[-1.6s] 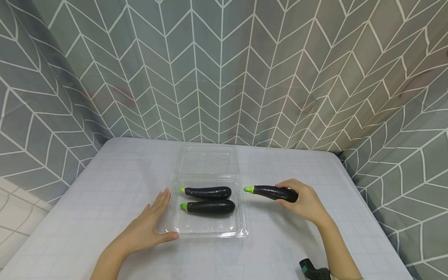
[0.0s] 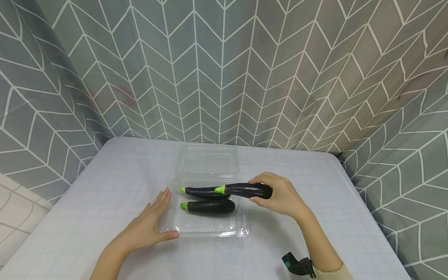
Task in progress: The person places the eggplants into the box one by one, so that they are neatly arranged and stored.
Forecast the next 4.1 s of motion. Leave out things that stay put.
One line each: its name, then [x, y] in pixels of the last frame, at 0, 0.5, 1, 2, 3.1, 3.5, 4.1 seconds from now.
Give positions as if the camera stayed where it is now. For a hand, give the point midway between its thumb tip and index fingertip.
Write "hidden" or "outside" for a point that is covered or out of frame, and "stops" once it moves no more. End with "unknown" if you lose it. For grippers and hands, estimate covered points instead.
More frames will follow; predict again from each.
dark purple eggplant with green stem: [245, 191] [229, 194] [216, 198] [208, 208] [205, 224] stops
right hand: [249, 194] [233, 196] [221, 201] [213, 212] [209, 225] [213, 215] [223, 208]

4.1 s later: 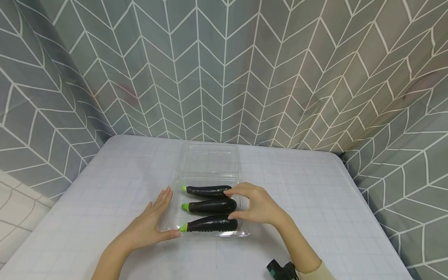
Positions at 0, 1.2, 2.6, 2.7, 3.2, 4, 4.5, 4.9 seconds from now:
right hand: [225, 208] [238, 179] [241, 169] stops

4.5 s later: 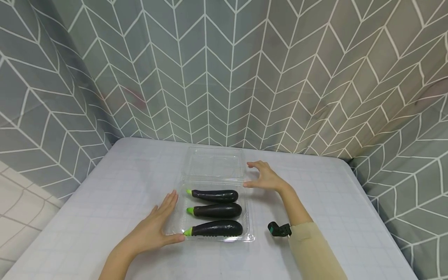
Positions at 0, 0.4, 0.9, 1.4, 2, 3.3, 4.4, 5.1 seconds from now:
clear plastic clamshell box with hinged lid: [215, 194] [214, 194] [215, 186] [214, 197] [213, 204] [213, 208] stops
right hand: [244, 175] [244, 175] [245, 174] [250, 188] [256, 207] [257, 236] [255, 238] [252, 238]

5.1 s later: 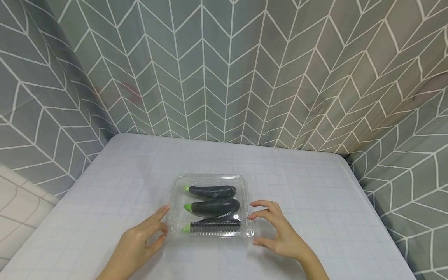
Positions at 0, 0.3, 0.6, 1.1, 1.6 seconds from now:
left hand: [161, 240] [162, 240] [162, 241] [163, 243] [164, 227]

